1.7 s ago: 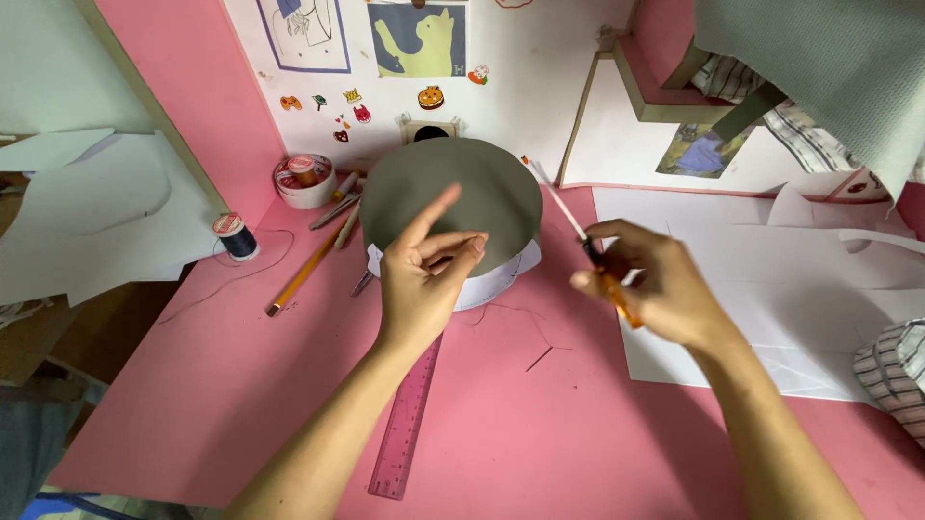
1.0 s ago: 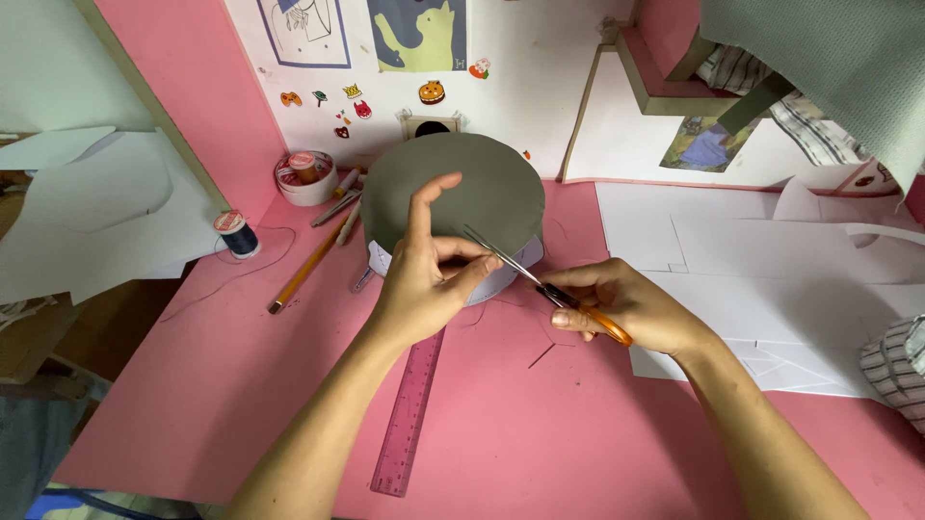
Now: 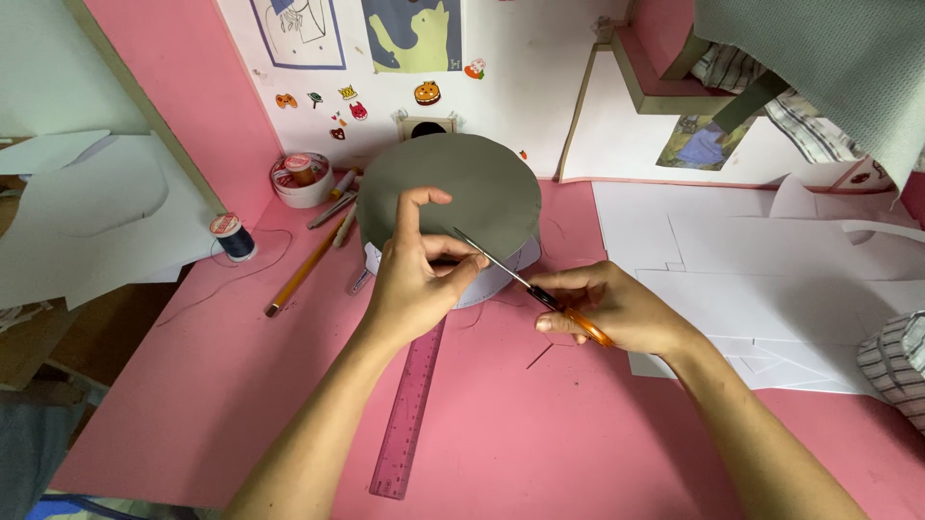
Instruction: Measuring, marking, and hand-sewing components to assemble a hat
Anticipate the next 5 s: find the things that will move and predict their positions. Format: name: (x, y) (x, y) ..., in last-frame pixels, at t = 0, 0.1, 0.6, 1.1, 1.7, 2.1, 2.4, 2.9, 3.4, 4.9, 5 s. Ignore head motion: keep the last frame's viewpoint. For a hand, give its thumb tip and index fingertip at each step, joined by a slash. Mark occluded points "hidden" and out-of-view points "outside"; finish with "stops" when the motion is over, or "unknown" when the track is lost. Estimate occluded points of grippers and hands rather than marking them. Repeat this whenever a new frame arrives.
orange-handled scissors: (541, 295) (540, 295) (608, 259) (661, 232) (678, 242) stops
length of dark thread: (506, 303) (505, 304) (508, 304) (517, 307) (521, 275) (515, 312) (519, 279) (488, 331) (481, 321) (490, 377) (490, 377)
left hand: (477, 263)/(449, 203) (478, 264)/(449, 206) (477, 263)/(454, 202) (500, 274)/(492, 213) (519, 275)/(498, 225) (469, 233)/(454, 187) (522, 270)/(525, 265) (461, 241)/(454, 255) (454, 236)/(452, 247) (522, 299)/(527, 294) (519, 296)/(526, 294)
right hand: (541, 326)/(524, 284) (539, 328)/(523, 284) (591, 263)/(586, 213) (664, 256)/(666, 249) (523, 271)/(514, 311) (530, 267)/(524, 302) (522, 278)/(520, 317) (552, 338)/(540, 336) (539, 334)/(530, 325) (528, 279)/(522, 264) (523, 281)/(505, 269)

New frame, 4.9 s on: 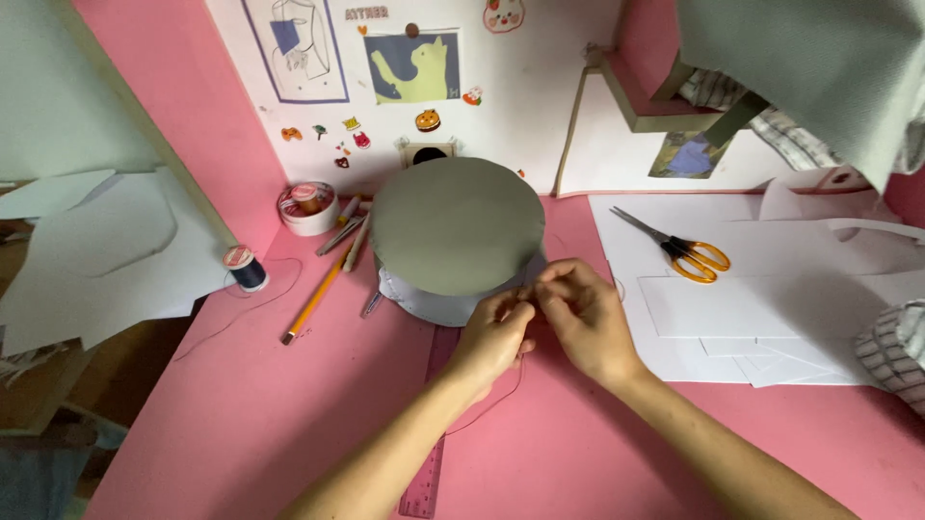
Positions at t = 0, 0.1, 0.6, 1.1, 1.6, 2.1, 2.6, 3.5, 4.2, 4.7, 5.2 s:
sewing needle: hidden hidden hidden hidden (521, 407) (537, 298) (542, 272) (530, 285) stops
length of dark thread: (509, 390) (507, 390) (583, 303) (570, 420) (557, 468) (522, 399) (524, 380) (521, 392) stops
left hand: (533, 312)/(536, 307) (529, 310)/(535, 307) (538, 343)/(546, 346) (562, 421)/(570, 417) (514, 409)/(516, 375) (518, 305)/(516, 301) (507, 294)/(513, 288) (524, 285)/(537, 278) stops
right hand: (540, 292)/(533, 279) (535, 295)/(516, 284) (650, 262)/(641, 249) (579, 401)/(571, 405) (529, 412)/(521, 391) (546, 299)/(547, 279) (551, 267)/(547, 260) (524, 294)/(521, 300) stops

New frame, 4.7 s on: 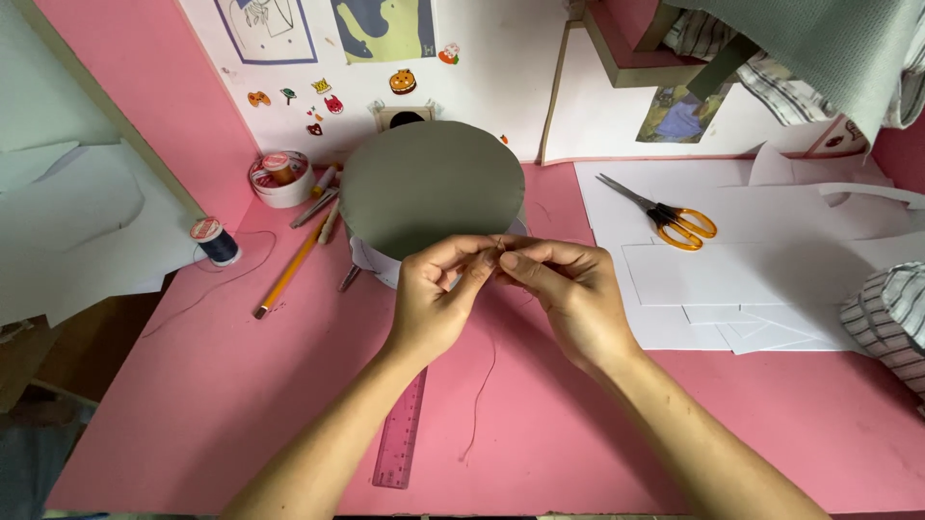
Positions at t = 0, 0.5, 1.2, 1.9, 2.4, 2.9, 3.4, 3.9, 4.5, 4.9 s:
sewing needle: (502, 250) (502, 250) (504, 250) (505, 249) (505, 250) (507, 250) (505, 247) (512, 255) (517, 263) (521, 247)
left hand: (502, 251)/(510, 244) (501, 250)/(511, 242) (504, 250)/(516, 242) (506, 249)/(518, 241) (505, 251)/(515, 243) (507, 250)/(518, 242) (505, 255)/(517, 245) (502, 256)/(513, 253) (502, 274)/(511, 274) (492, 259)/(500, 257)
right hand: (497, 256)/(494, 266) (501, 258)/(498, 266) (500, 256)/(496, 266) (502, 256)/(498, 267) (501, 256)/(501, 269) (504, 252)/(498, 260) (508, 253)/(506, 257) (530, 241)/(510, 247) (537, 236)/(529, 242) (542, 236)/(548, 229)

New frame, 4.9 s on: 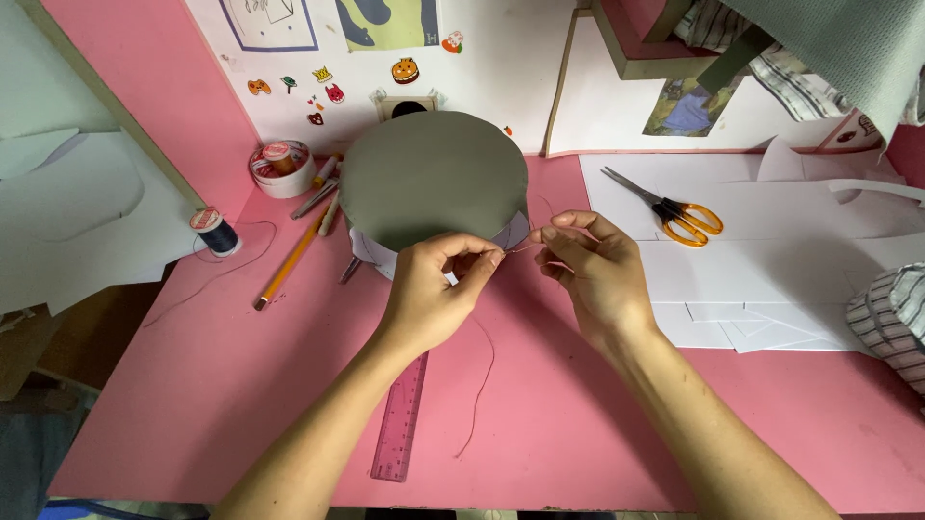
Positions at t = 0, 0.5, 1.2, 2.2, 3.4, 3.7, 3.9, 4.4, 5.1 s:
grey-green fabric hat: (434, 188) (434, 188) (434, 188) (434, 188) (424, 183) (443, 211) (451, 215) stops
sewing needle: (523, 243) (508, 258) (521, 290) (509, 262) (594, 190) (526, 240) (526, 285) (514, 295) (520, 290)
length of dark thread: (491, 354) (492, 354) (491, 359) (476, 363) (536, 320) (517, 328) stops
left hand: (494, 255)/(502, 253) (493, 259)/(499, 261) (510, 285)/(518, 289) (508, 279)/(514, 276) (468, 236)/(472, 232) (499, 303)/(503, 300) (496, 312)/(499, 313) (494, 322)/(506, 324) (494, 318)/(505, 321)
right hand: (545, 232)/(551, 225) (554, 228)/(578, 233) (515, 294)/(508, 277) (511, 253)/(505, 268) (605, 197)/(595, 178) (528, 249)/(529, 234) (526, 284)/(524, 272) (516, 297)/(502, 291) (524, 287)/(513, 286)

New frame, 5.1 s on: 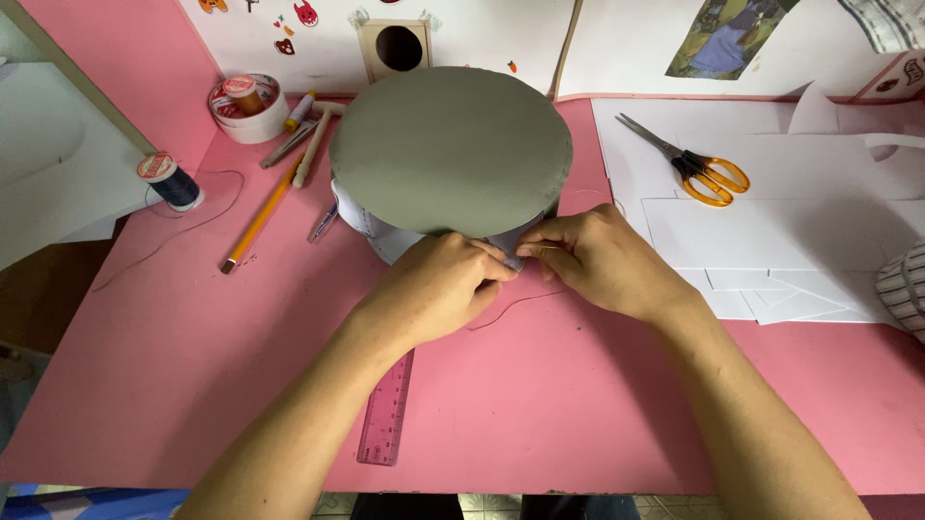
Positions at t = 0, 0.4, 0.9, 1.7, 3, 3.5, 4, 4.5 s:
grey-green fabric hat: (451, 162) (451, 158) (451, 163) (453, 163) (451, 163) (455, 164) (468, 154) (455, 134)
sewing needle: (526, 253) (540, 244) (540, 248) (540, 251) (534, 252) (522, 254) (527, 223) (517, 210)
length of dark thread: (520, 300) (518, 297) (518, 301) (518, 301) (520, 299) (518, 302) (522, 300) (632, 215)
left hand: (496, 285)/(508, 287) (496, 282)/(506, 286) (495, 281)/(507, 284) (486, 287)/(501, 286) (491, 273)/(487, 286) (477, 266)/(494, 256) (489, 245)/(492, 241) (478, 205)/(481, 211)
right hand: (531, 249)/(518, 248) (534, 246)/(518, 246) (532, 250)/(517, 248) (534, 246)/(516, 250) (530, 248)/(511, 247) (529, 241)/(516, 232) (537, 220)/(529, 219) (599, 162)/(603, 131)

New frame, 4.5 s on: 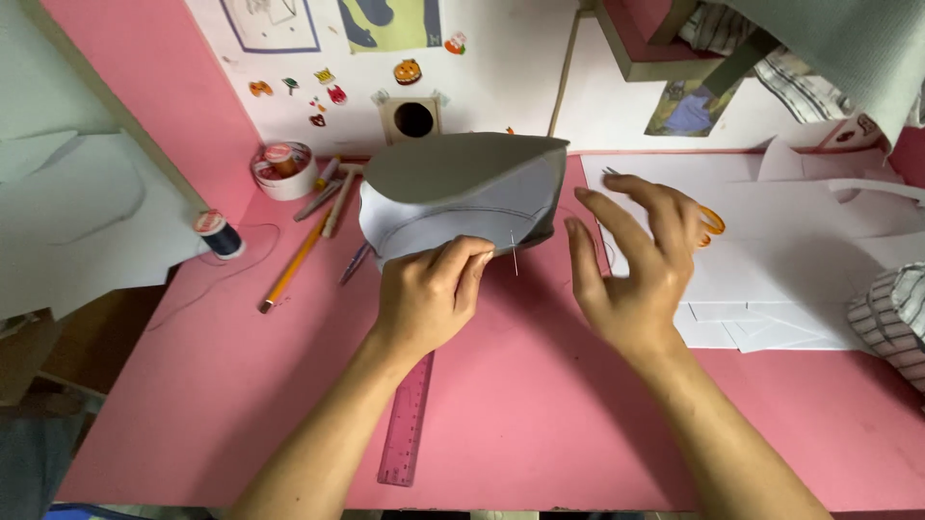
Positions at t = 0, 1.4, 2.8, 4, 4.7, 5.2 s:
grey-green fabric hat: (462, 195) (459, 156) (527, 220) (516, 218) (514, 216) (541, 214)
sewing needle: (515, 254) hidden (564, 298) (565, 306) (560, 307) (589, 289)
length of dark thread: (610, 257) (587, 247) hidden hidden hidden hidden
left hand: (482, 251)/(485, 256) (430, 211)/(436, 212) (532, 321)/(548, 319) (529, 324)/(543, 322) (531, 312)/(539, 308) (547, 286)/(554, 294)
right hand: (578, 216)/(578, 192) (642, 197)/(634, 195) (570, 302)/(558, 298) (571, 299)/(564, 299) (567, 299)/(562, 296) (605, 277)/(600, 279)

